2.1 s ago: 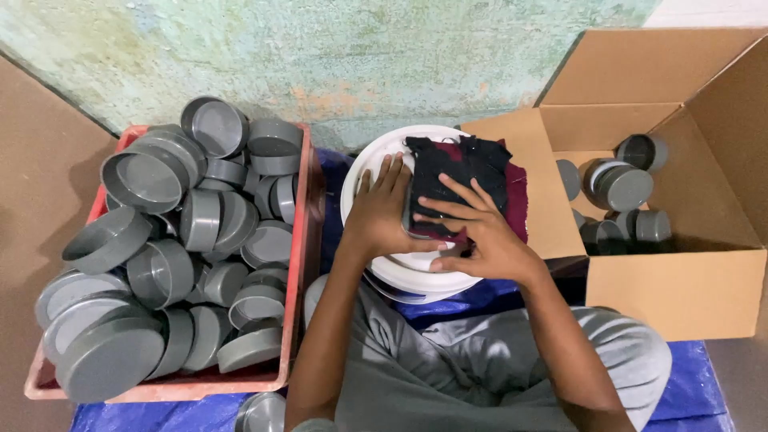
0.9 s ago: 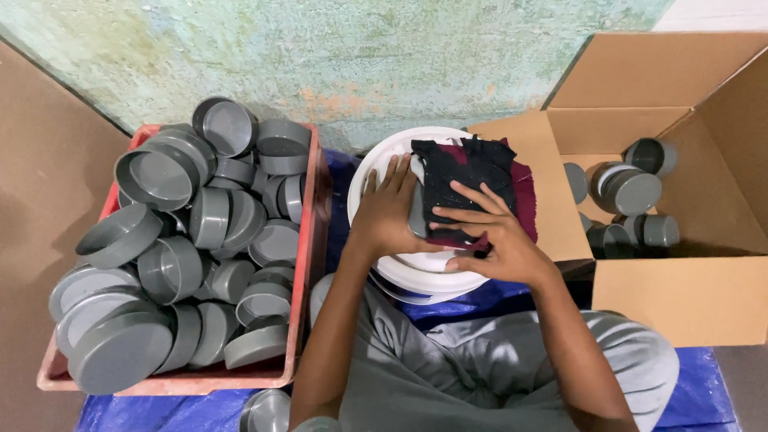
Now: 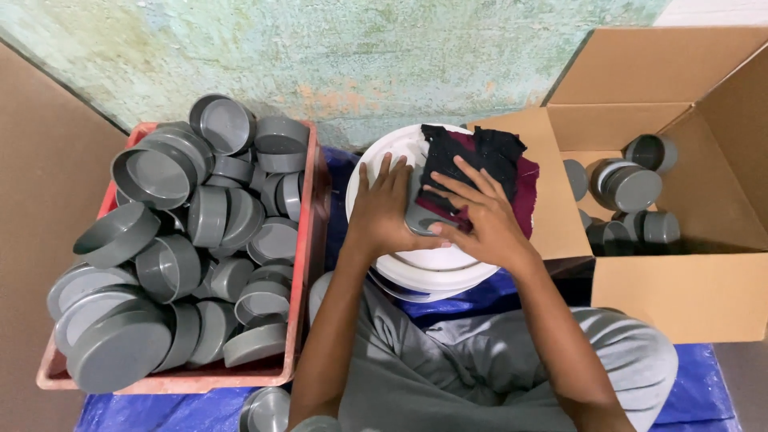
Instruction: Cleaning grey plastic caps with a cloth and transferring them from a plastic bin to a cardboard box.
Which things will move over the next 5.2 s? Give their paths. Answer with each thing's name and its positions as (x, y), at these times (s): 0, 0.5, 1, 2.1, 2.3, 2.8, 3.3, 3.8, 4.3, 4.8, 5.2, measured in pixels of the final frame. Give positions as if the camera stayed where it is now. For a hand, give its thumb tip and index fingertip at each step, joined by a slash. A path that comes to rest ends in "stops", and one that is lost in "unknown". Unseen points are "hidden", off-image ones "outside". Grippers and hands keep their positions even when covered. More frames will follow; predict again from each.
black and maroon cloth: (479, 172) (479, 173) (476, 173) (479, 173) (473, 171) (476, 170) (478, 171) (474, 174) (464, 174) (463, 175) (477, 169)
right hand: (428, 231)/(431, 199) (434, 232)/(441, 202) (448, 229)/(447, 214) (451, 226)/(443, 209) (421, 234)/(429, 202) (427, 230)/(430, 195) (442, 236)/(442, 202) (454, 237)/(447, 221) (433, 255)/(432, 227) (420, 251)/(423, 216) (433, 230)/(435, 198)

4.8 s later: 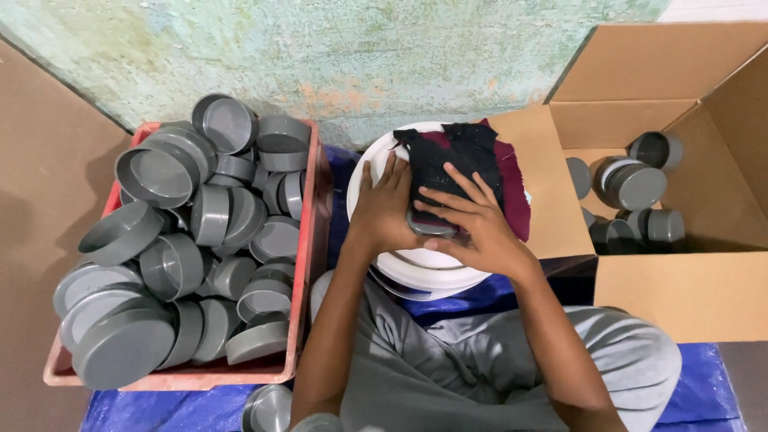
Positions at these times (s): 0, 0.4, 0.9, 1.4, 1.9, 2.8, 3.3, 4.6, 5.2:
grey plastic cap: (424, 224) (424, 212) (426, 206) (425, 208) (416, 217) (433, 208) (431, 214) (442, 187) (434, 201)
black and maroon cloth: (463, 173) (478, 167) (479, 170) (474, 171) (468, 172) (484, 161) (481, 156) stops
left hand: (440, 245)/(414, 168) (453, 247)/(417, 160) (453, 248)/(418, 161) (453, 247)/(416, 163) (448, 246)/(414, 165) (447, 250)/(420, 177) (434, 267)/(421, 178) (448, 237)/(432, 138) (431, 221)/(422, 164)
right hand: (420, 249)/(423, 215) (433, 228)/(436, 196) (450, 232)/(444, 209) (457, 240)/(449, 219) (432, 256)/(427, 215) (435, 233)/(434, 164) (453, 268)/(435, 166) (446, 232)/(453, 132) (460, 203)/(456, 149)

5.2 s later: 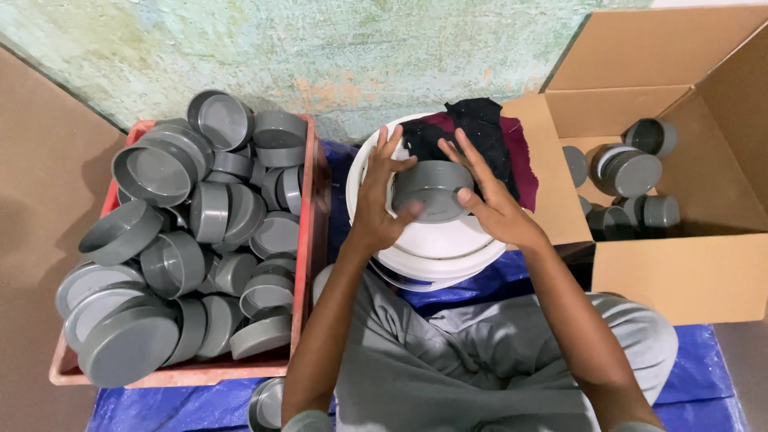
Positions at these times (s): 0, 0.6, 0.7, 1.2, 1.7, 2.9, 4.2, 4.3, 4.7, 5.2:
grey plastic cap: (432, 191) (428, 204) (428, 212) (427, 212) (426, 215) (422, 217) (427, 204) (427, 205) (426, 204) (420, 206)
black and maroon cloth: (476, 144) (476, 144) (476, 144) (476, 144) (464, 149) (469, 161) (466, 136) (464, 133) (472, 130) (476, 127)
left hand: (429, 210)/(419, 155) (439, 203)/(391, 194) (439, 217)/(392, 202) (431, 259)/(408, 177) (436, 274)/(408, 165) (446, 240)/(412, 174) (446, 238)/(415, 158) (447, 239)/(414, 159) stops
right hand: (458, 192)/(452, 138) (460, 198)/(450, 168) (454, 208)/(443, 182) (444, 255)/(440, 163) (455, 247)/(434, 166) (437, 213)/(431, 194) (451, 184)/(444, 157) (448, 186)/(440, 160) (458, 198)/(451, 172) (452, 222)/(445, 197)

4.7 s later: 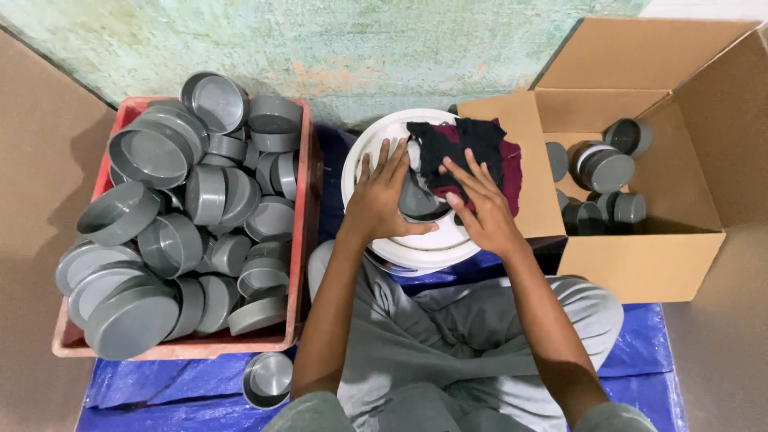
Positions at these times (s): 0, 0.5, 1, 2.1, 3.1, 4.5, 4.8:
right hand: (447, 196)/(442, 172) (441, 218)/(436, 195) (437, 226)/(436, 198) (447, 195)/(440, 176) (452, 192)/(444, 171) (451, 189)/(441, 168) (455, 211)/(446, 191)

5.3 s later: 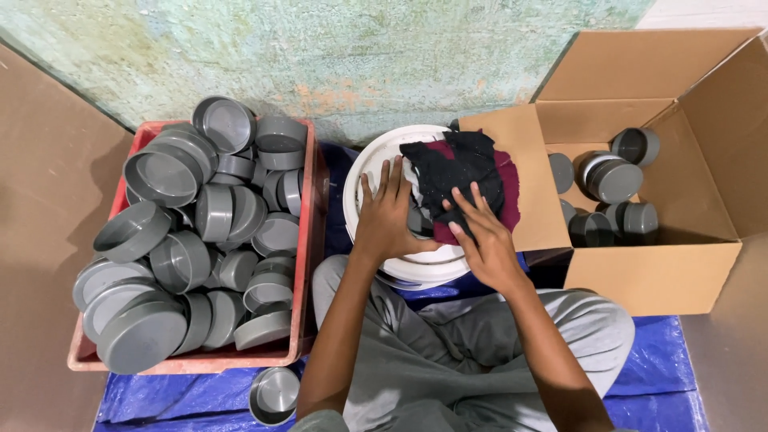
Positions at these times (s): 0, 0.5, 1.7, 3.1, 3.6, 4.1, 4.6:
right hand: (450, 227)/(443, 209) (449, 221)/(443, 200) (452, 217)/(446, 201) (460, 223)/(448, 203) (448, 232)/(444, 207) (450, 207)/(445, 184) (451, 200)/(442, 175)

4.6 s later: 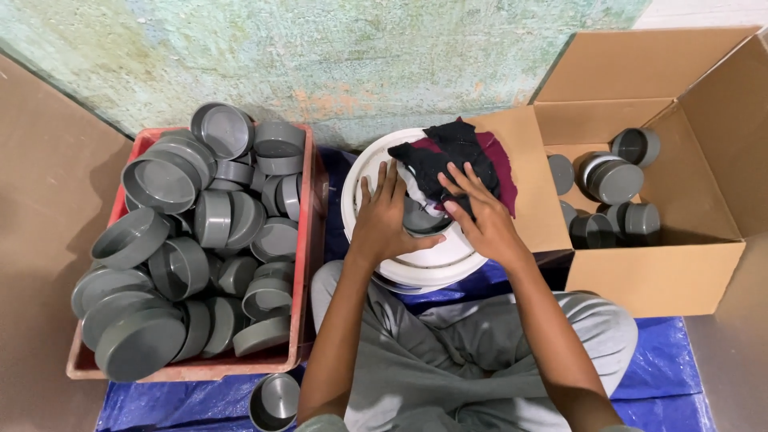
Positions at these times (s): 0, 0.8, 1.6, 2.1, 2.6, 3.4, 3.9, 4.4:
right hand: (447, 204)/(438, 179) (447, 222)/(442, 197) (437, 242)/(440, 219) (442, 220)/(445, 201) (444, 204)/(439, 184) (443, 220)/(443, 204) (445, 203)/(440, 189) (446, 211)/(446, 194)

